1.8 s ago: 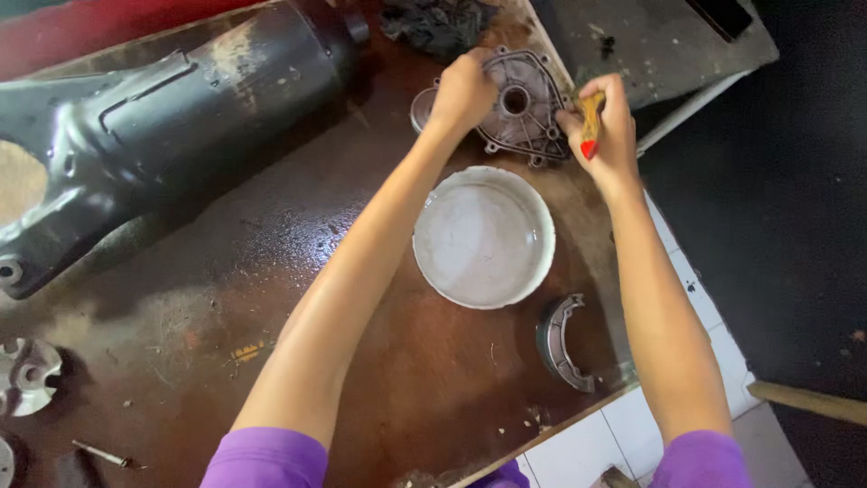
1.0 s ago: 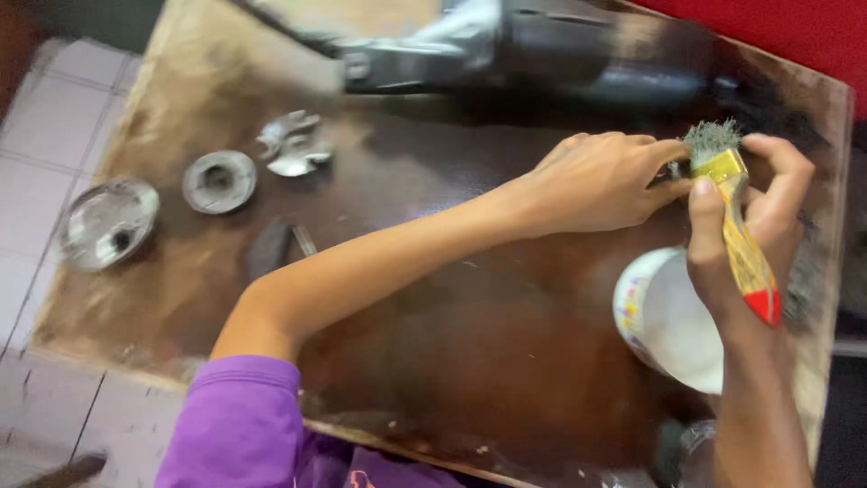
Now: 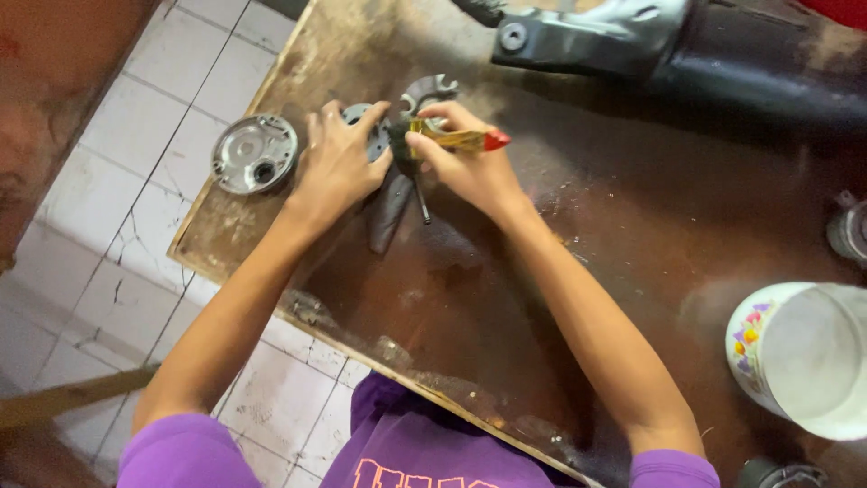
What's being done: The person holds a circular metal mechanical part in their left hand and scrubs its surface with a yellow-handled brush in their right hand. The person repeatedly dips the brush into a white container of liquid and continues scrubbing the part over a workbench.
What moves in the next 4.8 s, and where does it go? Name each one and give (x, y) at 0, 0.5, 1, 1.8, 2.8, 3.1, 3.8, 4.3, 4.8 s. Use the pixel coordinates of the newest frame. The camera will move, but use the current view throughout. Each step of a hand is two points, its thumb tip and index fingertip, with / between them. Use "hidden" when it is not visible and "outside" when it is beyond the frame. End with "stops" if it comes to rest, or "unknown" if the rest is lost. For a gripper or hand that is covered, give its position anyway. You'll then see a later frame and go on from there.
yellow-handled brush with red tip: (451, 140) (643, 225) outside (704, 228) (715, 232) (735, 223) (732, 223) (716, 222) (734, 220)
round metal disc with center hole: (363, 133) (530, 191) (694, 224) (657, 165) (666, 182) (676, 156) (658, 161) (647, 154) (659, 158)
left hand: (390, 158)/(384, 108) (536, 176)/(549, 164) (699, 174)/(730, 207) (638, 126)/(682, 131) (655, 140)/(698, 151) (646, 115)/(717, 127) (636, 119)/(687, 130) (626, 110)/(678, 117) (643, 118)/(688, 125)
right hand: (414, 140)/(419, 119) (618, 199)/(619, 180) outside (666, 196)/(695, 179) (687, 197)/(680, 183) (731, 199)/(725, 188) (720, 197)/(702, 190) (716, 190)/(704, 182) (724, 183)/(714, 179)

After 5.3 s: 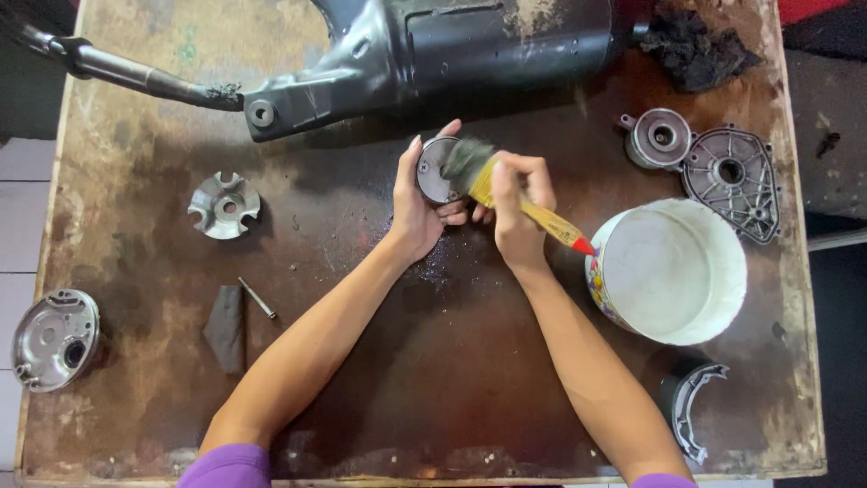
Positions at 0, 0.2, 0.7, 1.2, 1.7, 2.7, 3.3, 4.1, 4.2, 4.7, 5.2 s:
yellow-handled brush with red tip: (515, 201) (503, 211) (503, 203) (511, 203) (520, 203) (516, 205) (530, 182) (526, 200) (517, 202) (517, 204) (534, 208)
left hand: (412, 141)/(459, 126) (412, 143)/(456, 129) (409, 138)/(460, 122) (418, 143)/(461, 122) (412, 137)/(457, 117) (415, 135)/(458, 113) (423, 129)/(473, 111) (429, 127)/(477, 105) (421, 130)/(466, 112) (427, 127)/(462, 107) (427, 127)/(463, 138)
right hand: (488, 182)/(483, 182) (464, 198)/(459, 192) (466, 189)/(461, 182) (478, 184)/(474, 185) (485, 182)/(478, 179) (479, 187)/(477, 190) (515, 162)/(510, 151) (524, 159)/(515, 152) (478, 185)/(468, 182) (477, 189)/(465, 185) (510, 177)/(503, 171)

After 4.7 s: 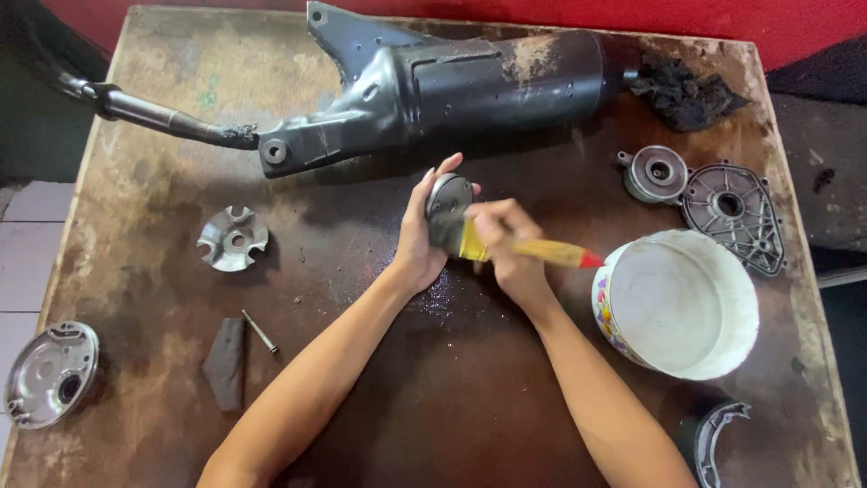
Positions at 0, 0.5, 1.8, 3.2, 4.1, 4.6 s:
left hand: (426, 174)/(458, 157) (426, 174)/(460, 184) (421, 171)/(466, 156) (428, 170)/(469, 159) (436, 171)/(473, 161) (425, 172)/(464, 161)
right hand: (472, 230)/(462, 226) (503, 218)/(497, 213) (477, 222)/(468, 213) (482, 216)/(479, 204) (489, 207)/(492, 188) (470, 225)/(468, 213)

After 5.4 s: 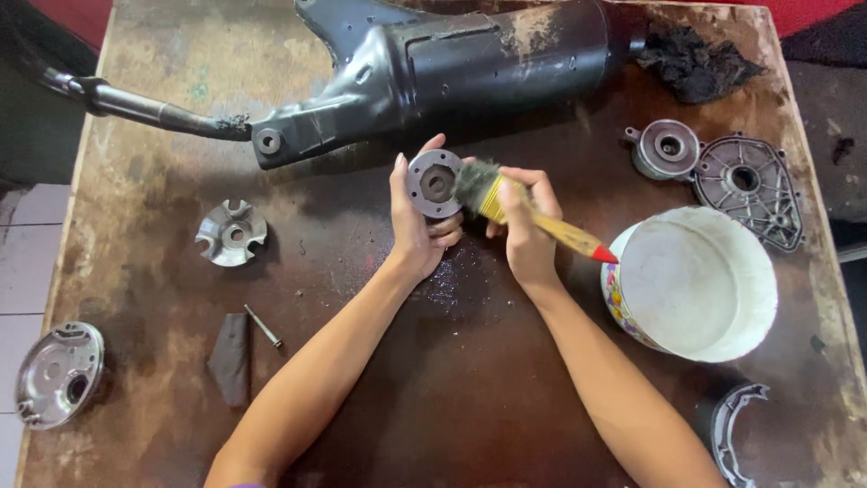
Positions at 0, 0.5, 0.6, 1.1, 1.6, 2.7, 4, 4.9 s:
yellow-handled brush with red tip: (531, 214) (521, 224) (510, 236) (507, 236) (504, 237) (505, 238) (508, 232) (514, 234)
round metal disc with center hole: (436, 183) (442, 188) (439, 192) (438, 190) (435, 198) (445, 202) stops
left hand: (396, 158)/(443, 139) (403, 157)/(451, 142) (401, 160)/(452, 143) (401, 156)/(448, 140) (401, 165)/(451, 159) (418, 164)/(461, 147) (412, 162)/(472, 172) (402, 163)/(465, 171)
right hand: (509, 188)/(498, 181) (497, 192)/(490, 188) (470, 219)/(469, 210) (479, 211)/(477, 201) (467, 217)/(472, 205) (494, 198)/(485, 187) (467, 215)/(461, 199) (485, 207)/(478, 204)

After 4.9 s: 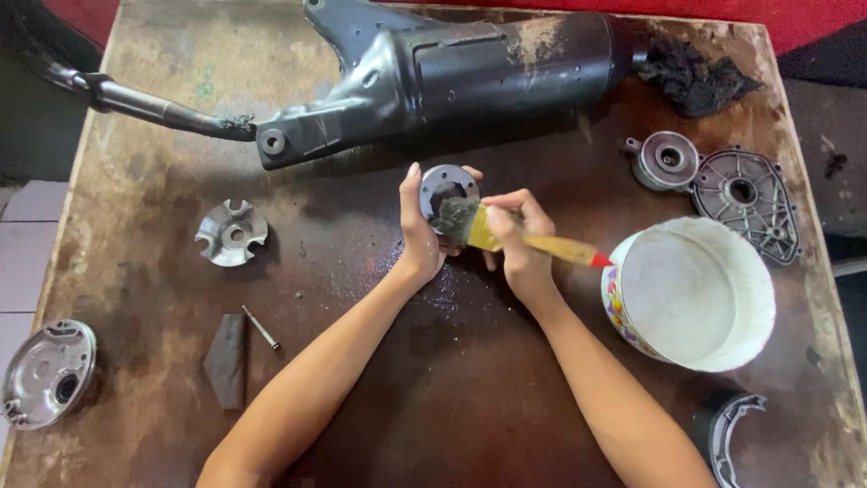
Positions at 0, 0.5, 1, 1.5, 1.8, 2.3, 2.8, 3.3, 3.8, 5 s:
yellow-handled brush with red tip: (519, 237) (527, 240) (538, 222) (542, 219) (538, 223) (543, 223) (528, 234) (525, 239) stops
right hand: (491, 210)/(484, 207) (493, 216)/(484, 218) (501, 204)/(493, 205) (516, 197)/(507, 197) (522, 193)/(515, 189) (531, 190)/(525, 187) (513, 199)/(508, 202) (509, 210)/(505, 213) (505, 207)/(503, 209) (503, 204)/(503, 205)

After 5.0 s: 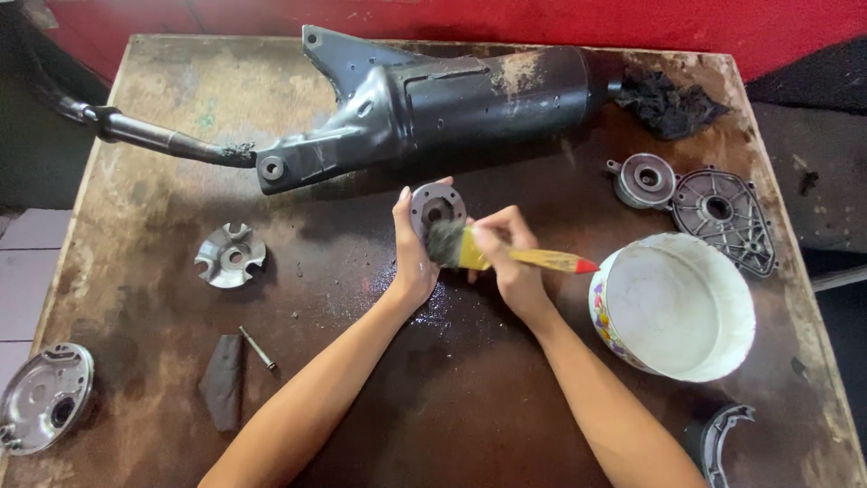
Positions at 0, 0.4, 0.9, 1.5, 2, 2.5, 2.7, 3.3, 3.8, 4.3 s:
yellow-handled brush with red tip: (509, 253) (526, 248) (528, 242) (524, 244) (522, 246) (518, 249) (519, 243) (511, 253) (510, 244) (514, 242)
round metal disc with center hole: (438, 214) (455, 219) (437, 215) (439, 215) (440, 215) (443, 218) (443, 216) (438, 216) stops
left hand: (401, 187)/(454, 181) (418, 191)/(466, 187) (402, 188)/(454, 184) stops
right hand: (492, 222)/(492, 223) (508, 216)/(507, 218) (508, 214)/(506, 213) (509, 217)/(506, 217) (505, 220)/(505, 216) (495, 223)/(494, 225) (503, 217)/(499, 216) (489, 225)/(489, 228) (498, 216)/(494, 216) (501, 215)/(499, 214)

